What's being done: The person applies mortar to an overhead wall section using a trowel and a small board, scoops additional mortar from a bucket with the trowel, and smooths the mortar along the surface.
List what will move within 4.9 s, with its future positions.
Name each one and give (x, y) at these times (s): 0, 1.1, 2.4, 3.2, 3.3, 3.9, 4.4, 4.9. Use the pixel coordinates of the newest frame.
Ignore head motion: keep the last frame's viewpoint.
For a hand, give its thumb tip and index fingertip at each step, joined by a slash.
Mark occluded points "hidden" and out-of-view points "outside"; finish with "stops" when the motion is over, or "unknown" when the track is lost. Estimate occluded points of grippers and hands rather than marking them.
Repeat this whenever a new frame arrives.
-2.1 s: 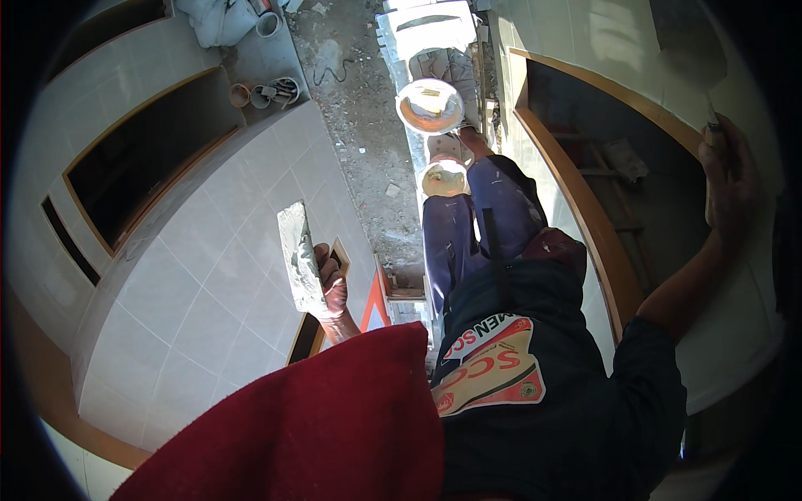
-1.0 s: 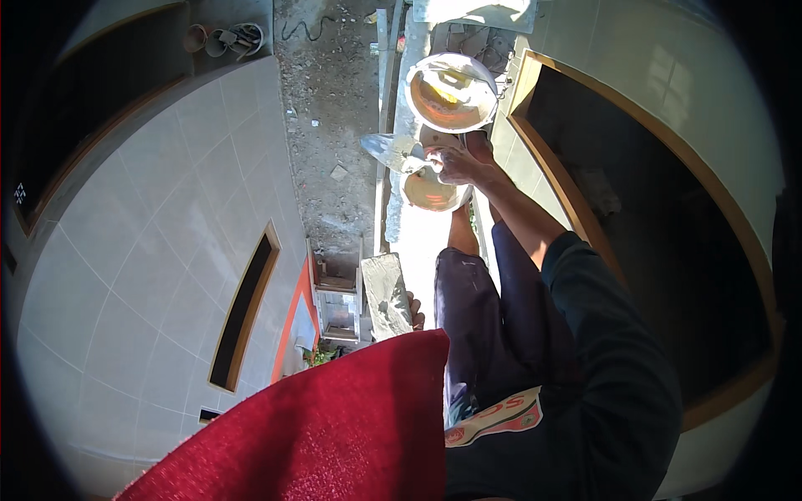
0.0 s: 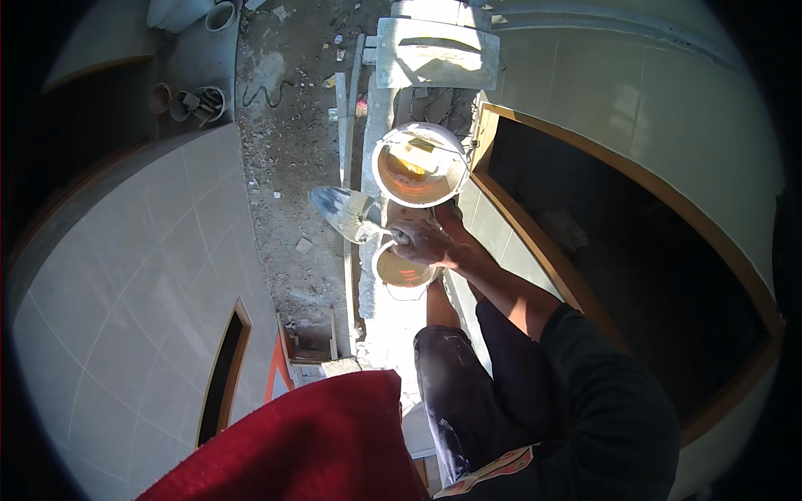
pointed trowel with wooden handle: (361, 222) (354, 327) outside outside (572, 18) (670, 91) hidden hidden
small rectangular mortar board: (341, 368) (352, 383) (324, 379) (313, 297) (309, 300) (294, 457) hidden hidden
white bucket of mortar: (406, 266) (404, 279) outside outside stops
left hand: (359, 393)/(364, 396) (382, 392)/(388, 398) (345, 395)/(355, 402) (337, 342)/(346, 347) (332, 345)/(340, 351) (276, 409)/(305, 369) unknown
right hand: (396, 247)/(393, 223) (399, 333)/(398, 325) outside (520, 14)/(521, 18) (559, 41)/(559, 51) (668, 141)/(662, 155) unknown

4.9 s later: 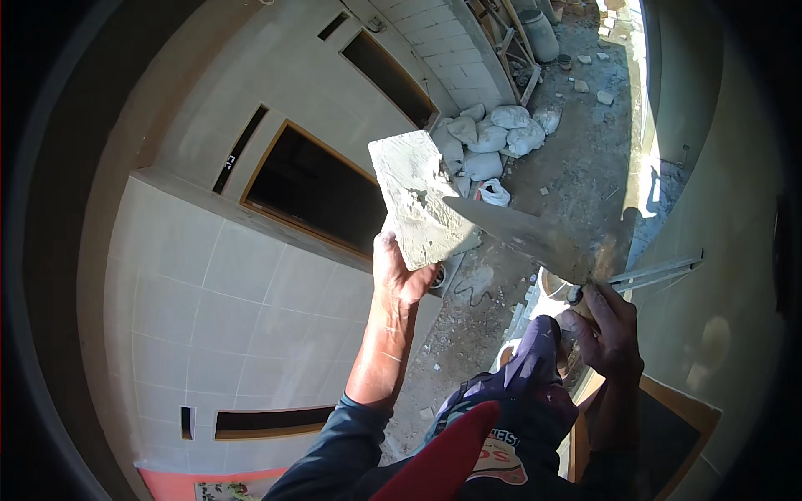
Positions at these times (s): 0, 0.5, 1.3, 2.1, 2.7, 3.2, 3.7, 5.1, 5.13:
pointed trowel with wooden handle: (541, 244) (543, 225) outside outside outside outside (176, 206) outside outside
small rectangular mortar board: (422, 199) (436, 233) (424, 227) (400, 286) (397, 265) (391, 278) (378, 294) stops
left hand: (397, 218)/(417, 193) (406, 232)/(417, 209) (401, 231)/(435, 213) (392, 266)/(417, 255) (385, 267)/(408, 258) (378, 278)/(404, 273) (377, 287)/(400, 277) (361, 296)/(389, 280) (361, 296)/(389, 280)
right hand: (570, 311)/(581, 282) (595, 247)/(601, 215) (538, 21)/(472, 26) outside/(366, 25) outside (520, 1)/(475, 78) (448, 341)/(421, 297) (512, 15)/(521, 71) (519, 10)/(527, 64)

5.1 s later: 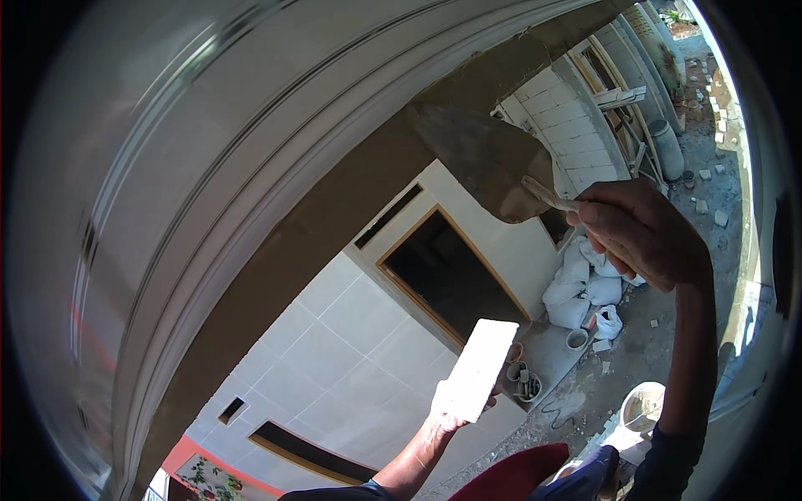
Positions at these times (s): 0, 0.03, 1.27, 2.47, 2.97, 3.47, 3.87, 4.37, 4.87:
pointed trowel with wooden handle: (511, 178) (521, 169) (485, 213) (440, 293) (541, 337) (528, 352) (585, 316) (584, 275) (495, 208)
small rectangular mortar board: (479, 369) (479, 370) (475, 376) (463, 367) (473, 319) (482, 339) (483, 300) (474, 330) (459, 345)
left hand: (466, 368)/(490, 363) (466, 368)/(491, 364) (466, 370)/(492, 368) (464, 364)/(485, 354) (451, 330)/(464, 322) (476, 331)/(493, 326) (471, 306)/(489, 290) (430, 323)/(457, 296) (435, 334)/(457, 311)
right hand: (585, 213)/(590, 241) (590, 208)/(595, 236) (564, 253)/(573, 282) (511, 382)/(509, 369) (584, 379)/(588, 355) (572, 373)/(561, 397) (610, 370)/(621, 349) (618, 312)/(626, 288) (577, 270)/(549, 276)

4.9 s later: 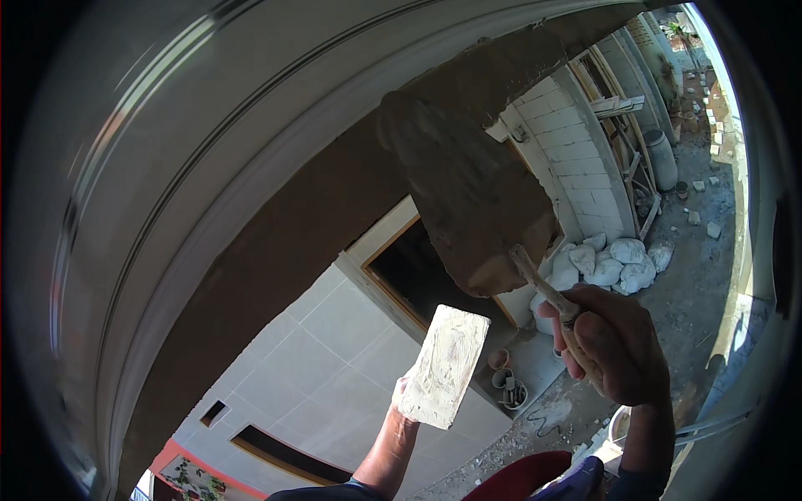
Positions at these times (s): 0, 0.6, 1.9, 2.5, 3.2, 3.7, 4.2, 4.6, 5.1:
pointed trowel with wooden handle: (491, 225) (483, 214) (436, 190) (372, 266) (259, 309) (473, 164) (232, 331) (318, 255) (251, 333)
small rectangular mortar board: (444, 366) (448, 371) hidden (457, 376) hidden hidden hidden hidden hidden
right hand: (587, 307)/(550, 306) (592, 265)/(563, 286) (536, 212)/(542, 241) (483, 312)/(482, 308) (350, 361)/(377, 341) (569, 186)/(567, 229) (314, 371)/(347, 360) (427, 277)/(462, 275) (357, 380)/(387, 365)

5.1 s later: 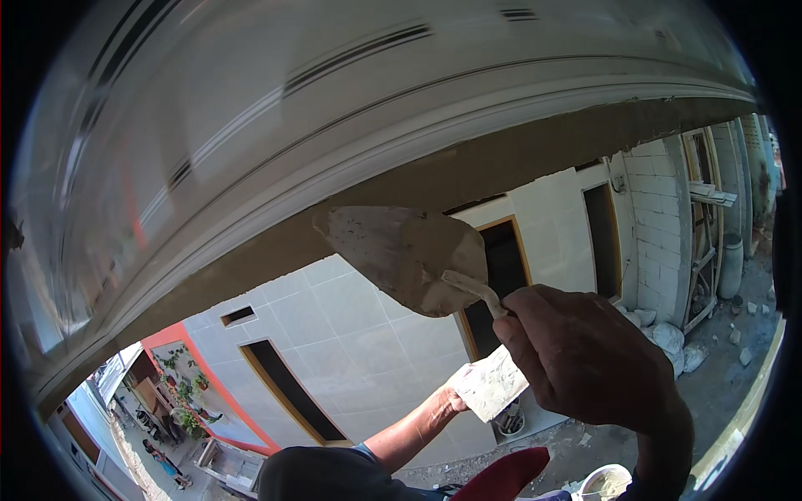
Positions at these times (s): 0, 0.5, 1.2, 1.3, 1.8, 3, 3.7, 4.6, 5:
pointed trowel with wooden handle: (429, 266) (513, 229) (442, 257) (516, 231) (641, 198) (633, 209) (652, 196) (694, 179) (647, 202)
small rectangular mortar board: hidden (506, 369) (472, 395) (505, 372) (516, 369) (492, 381) (493, 384) stops
right hand: (511, 329)/(526, 327) (588, 277)/(597, 287) (510, 342)/(530, 340) (576, 304)/(584, 315) (681, 257)/(669, 279) (664, 282)/(659, 291) (688, 237)/(668, 270) (722, 208)/(706, 232) (682, 245)/(666, 276)

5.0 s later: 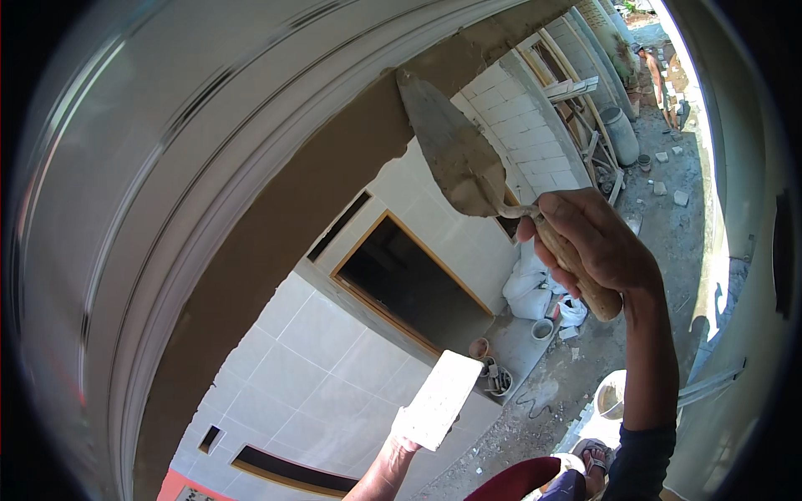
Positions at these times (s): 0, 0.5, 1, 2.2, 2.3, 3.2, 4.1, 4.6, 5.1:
pointed trowel with wooden handle: (472, 173) (414, 231) (536, 136) (347, 355) (311, 395) (536, 102) (497, 106) (335, 324) (479, 154)
small rectangular mortar board: (440, 400) (436, 399) (433, 399) (449, 368) (451, 366) (455, 393) (459, 396) (475, 367) (453, 400)
right hand: (544, 200)/(539, 240) (489, 273)/(489, 276) (587, 157)/(562, 189) (429, 357)/(357, 406) (379, 406)/(324, 450) (573, 114)/(541, 148) (548, 123)/(531, 165) (421, 395)/(424, 386) (550, 187)/(548, 225)

